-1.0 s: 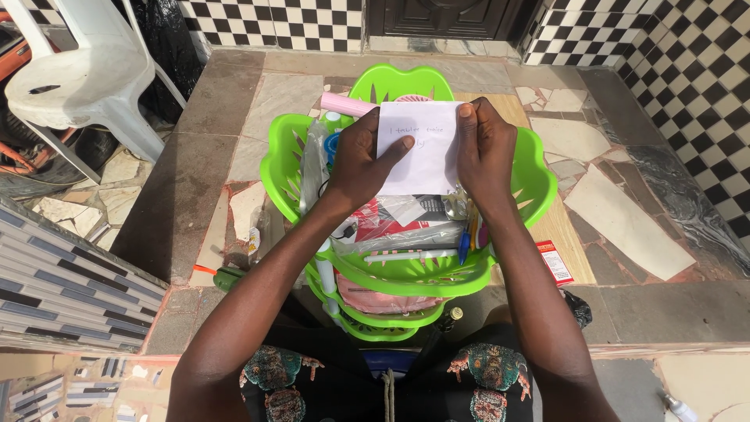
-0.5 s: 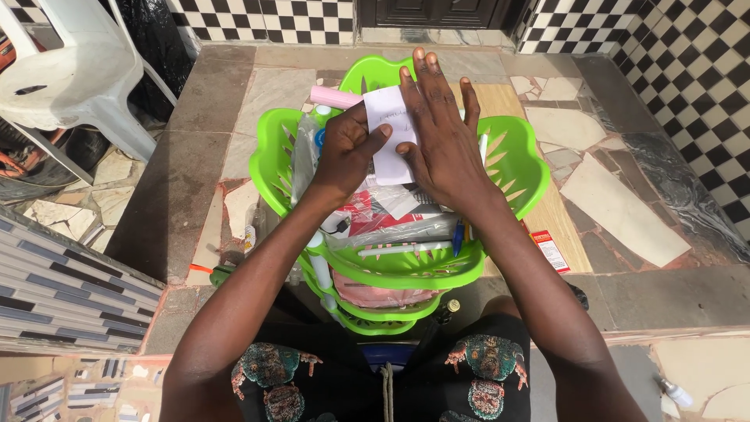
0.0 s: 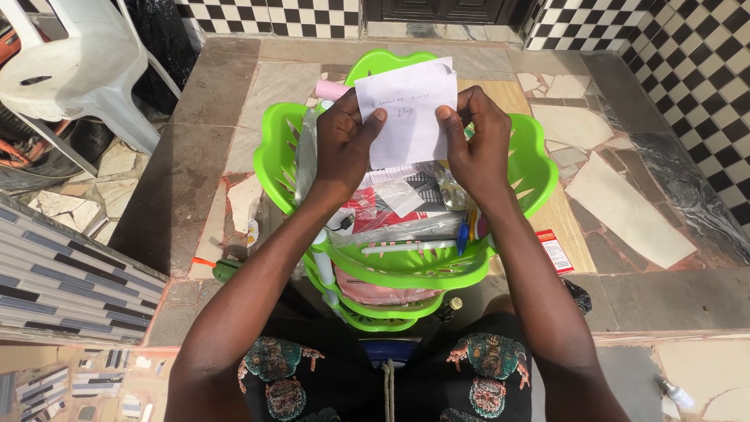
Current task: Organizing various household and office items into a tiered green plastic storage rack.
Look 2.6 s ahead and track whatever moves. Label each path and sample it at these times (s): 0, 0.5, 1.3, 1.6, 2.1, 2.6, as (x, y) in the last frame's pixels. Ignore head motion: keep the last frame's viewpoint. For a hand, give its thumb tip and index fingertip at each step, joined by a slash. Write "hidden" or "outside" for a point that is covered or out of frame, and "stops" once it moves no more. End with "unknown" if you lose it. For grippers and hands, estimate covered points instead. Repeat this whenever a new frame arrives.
white handwritten paper note: (408, 114) (420, 106) (419, 107) (416, 110) (425, 80) (401, 101)
left hand: (383, 113)/(385, 90) (404, 133)/(408, 121) (391, 115)/(389, 108) (390, 120)/(391, 116) (406, 128)/(393, 98) (379, 113)/(380, 94)
right hand: (439, 106)/(453, 117) (443, 103)/(454, 106) (443, 108)/(449, 102) (450, 104)/(452, 120) (441, 112)/(449, 96) (437, 114)/(451, 92)

